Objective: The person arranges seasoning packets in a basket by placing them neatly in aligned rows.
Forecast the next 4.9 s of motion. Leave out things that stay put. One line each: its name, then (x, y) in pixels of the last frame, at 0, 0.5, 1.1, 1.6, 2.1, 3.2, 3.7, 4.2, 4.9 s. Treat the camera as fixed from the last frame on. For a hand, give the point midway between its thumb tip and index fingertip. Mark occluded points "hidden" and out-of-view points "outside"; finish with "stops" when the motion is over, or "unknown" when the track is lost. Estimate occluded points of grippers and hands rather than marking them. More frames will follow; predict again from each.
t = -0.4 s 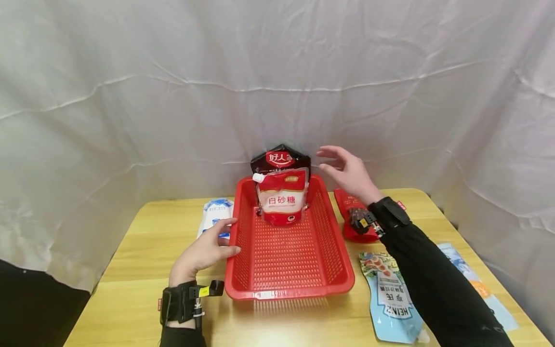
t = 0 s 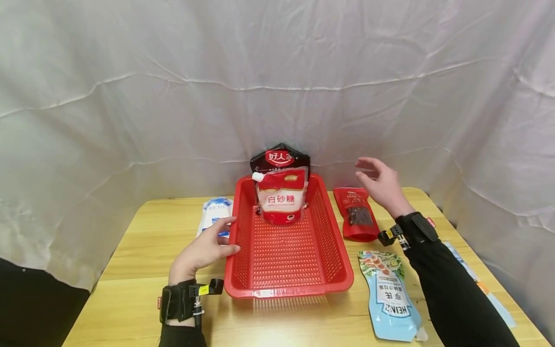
red dried chili packet: (356, 213) (356, 213) (356, 213) (355, 212) (354, 202) (358, 193) (346, 193) (329, 203) (313, 212)
right hand: (359, 167) (369, 196) (365, 209) (361, 210) (362, 199) (369, 191) (355, 194) (337, 205) (322, 213)

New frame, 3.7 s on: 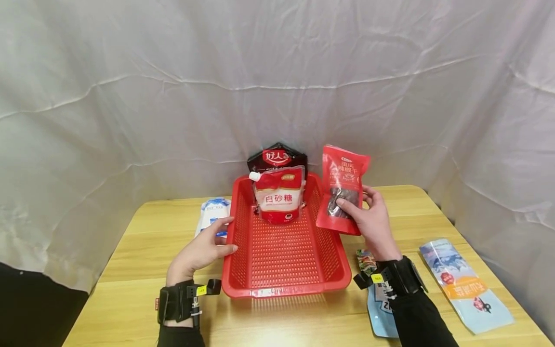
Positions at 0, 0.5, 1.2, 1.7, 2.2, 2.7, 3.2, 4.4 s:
red dried chili packet: (343, 191) (325, 201) (309, 210) (305, 213) (298, 216) (297, 217) (297, 218) (304, 229)
left hand: (238, 232) (239, 232) (235, 224) (238, 200) (282, 222) (294, 232) (291, 231) (283, 246)
right hand: (352, 192) (334, 203) (319, 212) (315, 214) (308, 219) (306, 220) (308, 218) (328, 217)

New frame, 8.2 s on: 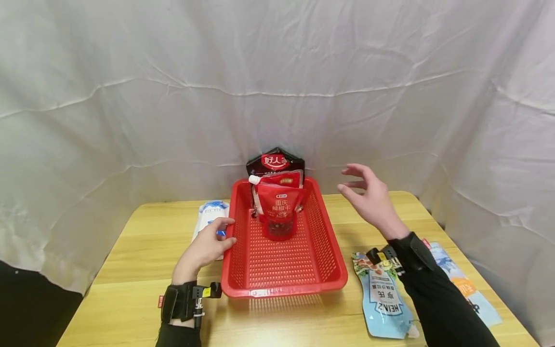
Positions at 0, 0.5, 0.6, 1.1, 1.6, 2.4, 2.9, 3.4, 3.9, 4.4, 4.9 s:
light blue and orange salt packet: (459, 281) (459, 281) (459, 281) (459, 281) (450, 286) (444, 285) (446, 283) (431, 264) (400, 242) (355, 229) (316, 227)

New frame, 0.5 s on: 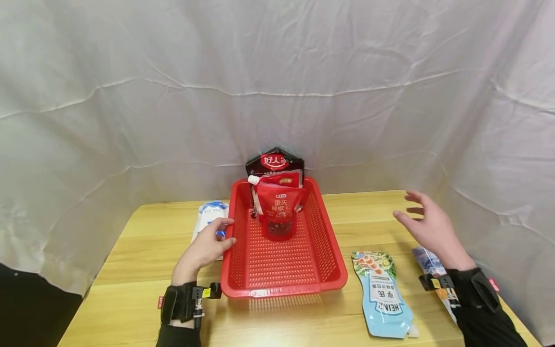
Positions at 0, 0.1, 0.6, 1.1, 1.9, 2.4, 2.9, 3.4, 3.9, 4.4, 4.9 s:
light blue and orange salt packet: (441, 281) (441, 281) (441, 281) (450, 285) (444, 284) (445, 282) (430, 263) (399, 241) (354, 228) (314, 226) (299, 233)
right hand: (402, 202) (413, 210) (447, 245) (444, 259) (439, 254) (442, 247) (436, 226) (409, 202) (366, 190) (326, 197) (310, 206)

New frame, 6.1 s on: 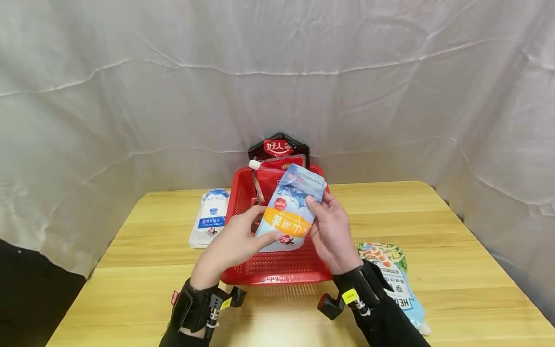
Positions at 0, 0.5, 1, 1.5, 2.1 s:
light blue and orange salt packet: (291, 209) (286, 206) (277, 206) (277, 221) (277, 232)
left hand: (278, 222) (270, 218) (257, 210) (258, 215) (265, 219)
right hand: (315, 192) (311, 193) (311, 189) (300, 206) (293, 226)

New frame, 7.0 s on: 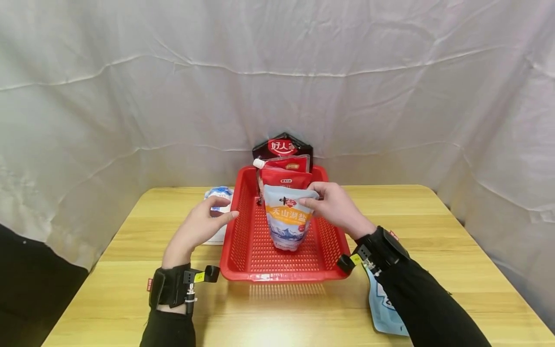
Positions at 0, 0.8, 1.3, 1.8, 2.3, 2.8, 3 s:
left hand: (234, 208) (238, 221) stops
right hand: (302, 203) (298, 202) (299, 198) (325, 191) (375, 214) (395, 238) (397, 244)

